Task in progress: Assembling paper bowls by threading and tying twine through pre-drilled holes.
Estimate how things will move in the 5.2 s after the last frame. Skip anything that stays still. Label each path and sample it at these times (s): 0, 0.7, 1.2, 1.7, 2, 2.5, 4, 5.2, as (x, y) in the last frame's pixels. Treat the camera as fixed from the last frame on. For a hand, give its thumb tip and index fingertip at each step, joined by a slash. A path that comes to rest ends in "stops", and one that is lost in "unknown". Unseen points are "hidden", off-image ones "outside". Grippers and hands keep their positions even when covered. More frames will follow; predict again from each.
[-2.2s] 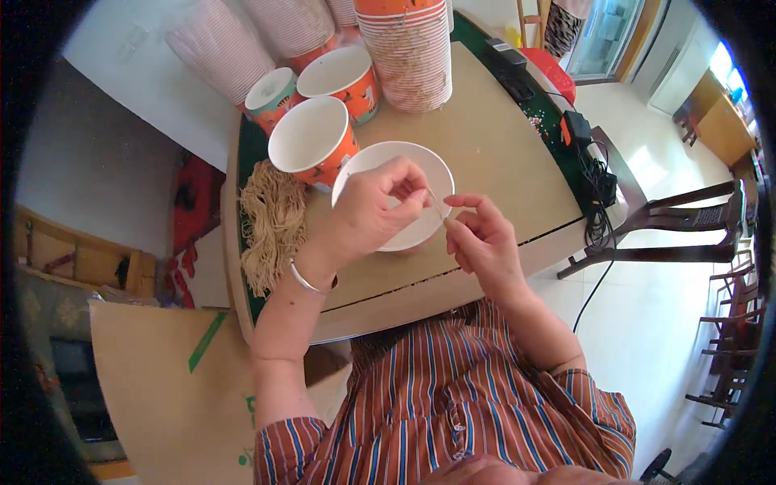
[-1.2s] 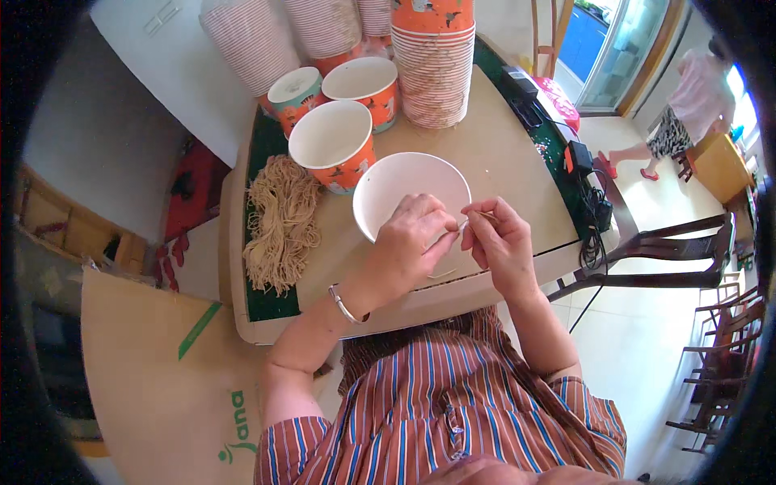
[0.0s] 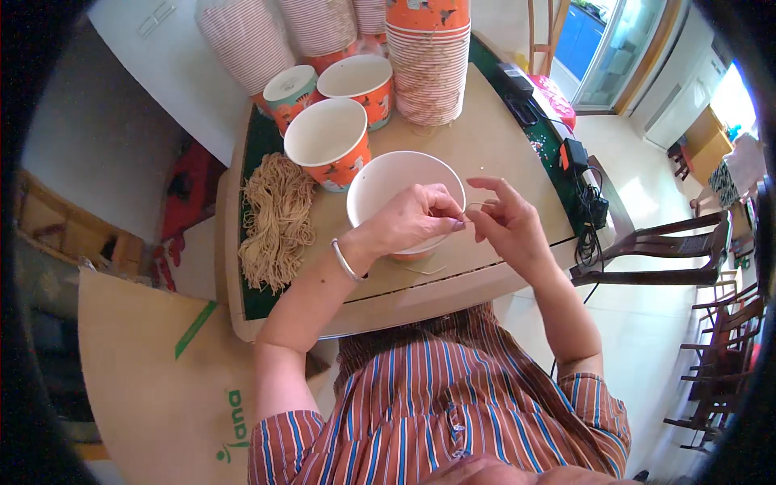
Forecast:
left hand: (459, 228)/(458, 225) (459, 228)/(458, 225) (457, 228)/(456, 225) (452, 235)/(447, 225) (453, 241)/(449, 234) (448, 229)/(447, 222) stops
right hand: (470, 215)/(468, 191) (480, 218)/(468, 202) (470, 228)/(474, 228) (468, 225)/(463, 232) (466, 225)/(460, 230) (466, 228)/(468, 228) (459, 229)/(460, 227) (456, 227)/(458, 225)

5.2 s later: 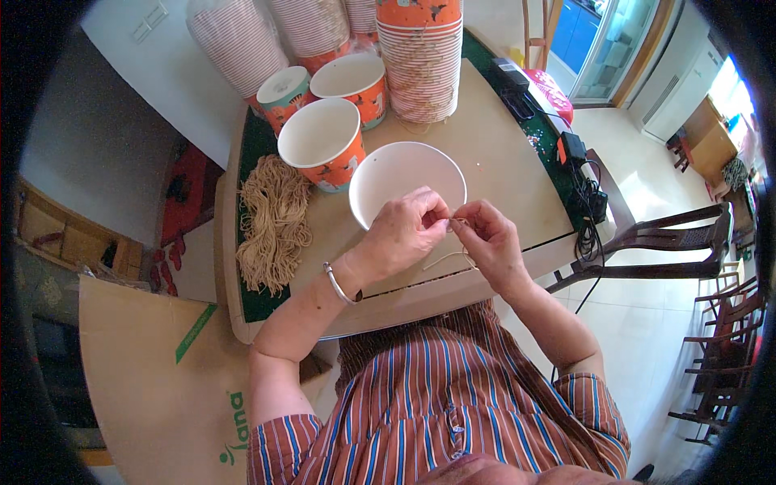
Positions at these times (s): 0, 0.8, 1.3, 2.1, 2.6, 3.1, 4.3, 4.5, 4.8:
piece of beige twine: (455, 222) (453, 224) (451, 224) (450, 224) (454, 223) (448, 223) (454, 248) stops

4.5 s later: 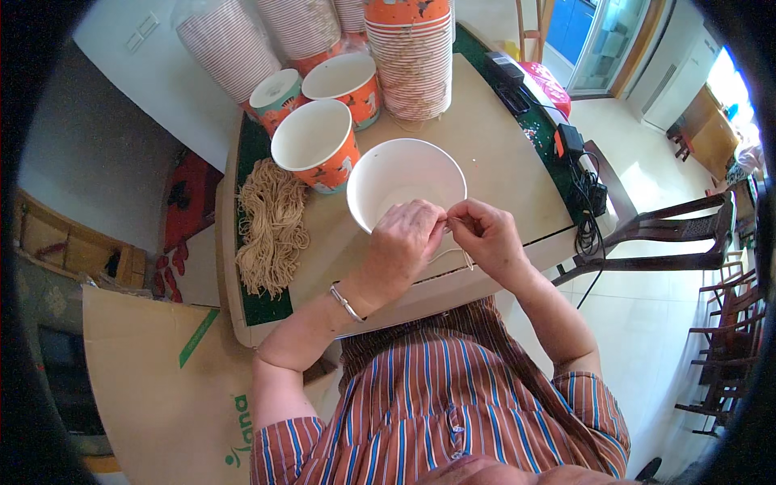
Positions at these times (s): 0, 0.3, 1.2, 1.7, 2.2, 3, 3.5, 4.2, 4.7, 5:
piece of beige twine: (451, 247) (451, 248) (449, 230) (447, 230) (448, 229) (448, 230) (443, 230) (444, 230) (449, 234) (452, 235)
right hand: (452, 225)/(451, 220) (452, 224)/(450, 220) (453, 225)/(459, 219) (446, 237)/(454, 231) (450, 231)/(457, 226) (449, 235)/(455, 225) (451, 234)/(452, 223) (453, 236)/(452, 227) (456, 237)/(463, 228) (461, 235)/(465, 231)

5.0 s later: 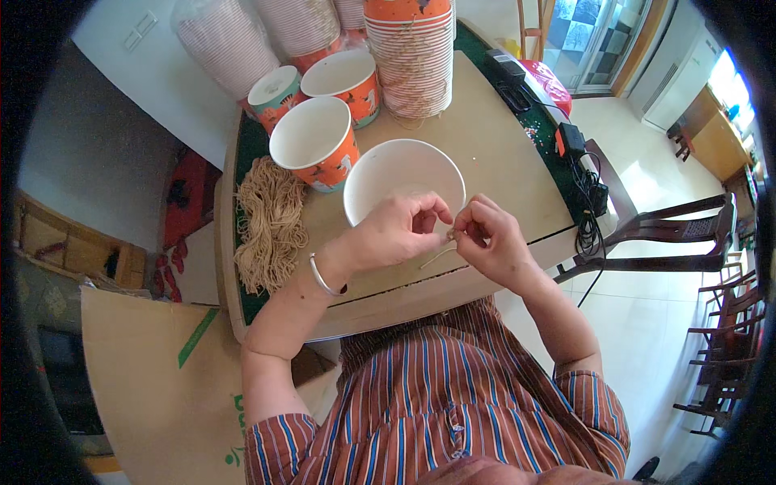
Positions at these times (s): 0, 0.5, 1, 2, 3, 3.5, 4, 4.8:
right hand: (460, 235)/(465, 231) (459, 237)/(458, 236) (463, 236)/(460, 236) (467, 242)/(464, 241) (466, 243)/(460, 241) (452, 249)/(461, 240) (460, 243)/(464, 237) (475, 246)/(478, 235)

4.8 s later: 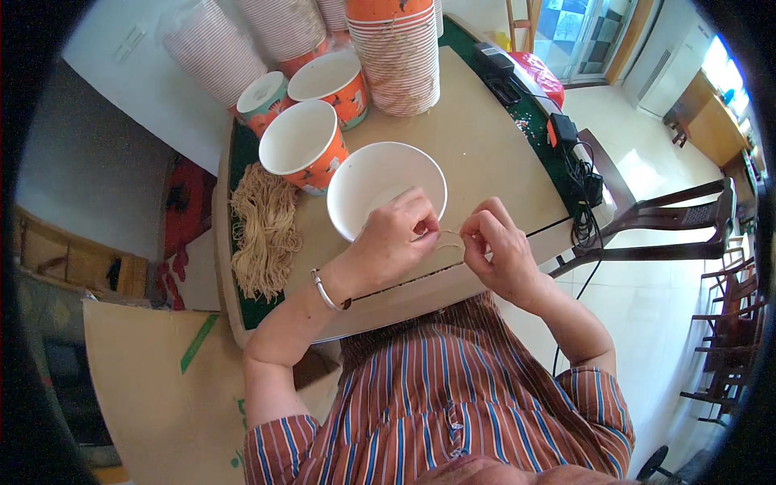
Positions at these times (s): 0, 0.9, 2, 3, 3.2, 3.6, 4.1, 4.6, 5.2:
left hand: (434, 232)/(430, 226) (433, 232)/(429, 226) (435, 232)/(430, 226) (444, 235)/(440, 223) (447, 235)/(444, 223) (443, 236)/(442, 227) (440, 240)/(444, 232) (447, 236)/(448, 223) (447, 234)/(444, 223)
right hand: (467, 242)/(470, 231) (462, 238)/(461, 225) (469, 239)/(463, 213) (469, 224)/(460, 236) (466, 227)/(459, 238) (466, 226)/(458, 239) (459, 236)/(458, 243) (464, 238)/(469, 232) (469, 232)/(468, 225)

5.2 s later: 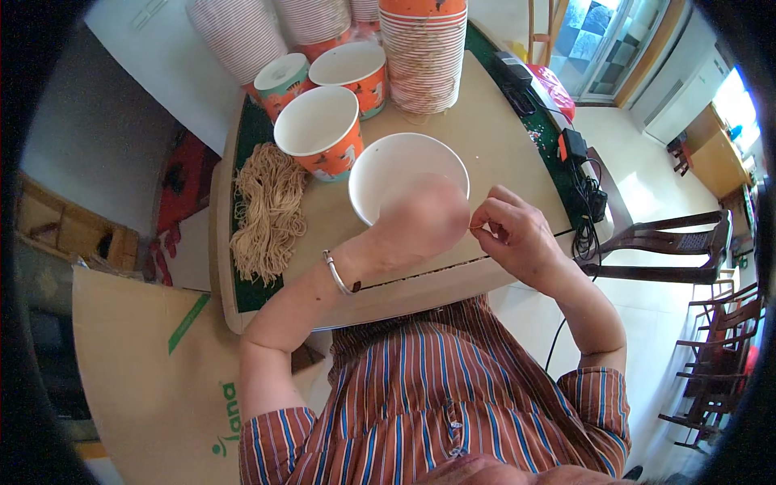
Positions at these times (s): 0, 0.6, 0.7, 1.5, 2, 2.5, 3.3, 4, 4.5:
orange paper bowl with white inside: (407, 182) (407, 182) (407, 182) (407, 182) (407, 182) (407, 182) (407, 182) (433, 214) (422, 216)
piece of beige twine: (473, 228) (471, 224) (468, 220) (470, 213) (466, 211) (470, 212) (493, 171) (449, 190) (386, 207)
left hand: (459, 232)/(458, 221) (455, 229)/(455, 222) (456, 227)/(460, 218) (455, 228)/(460, 225) (448, 226)/(452, 209) (455, 223)/(453, 217) (466, 225)/(461, 218) (431, 203)/(446, 194) (334, 157)/(361, 155)
right hand: (481, 233)/(481, 226) (493, 220)/(496, 216) (491, 218)/(494, 214) (493, 206)/(496, 203) (498, 195)/(500, 191) (496, 204)/(499, 201) (535, 121)/(533, 115) (430, 163)/(423, 161) (422, 237)/(402, 230)

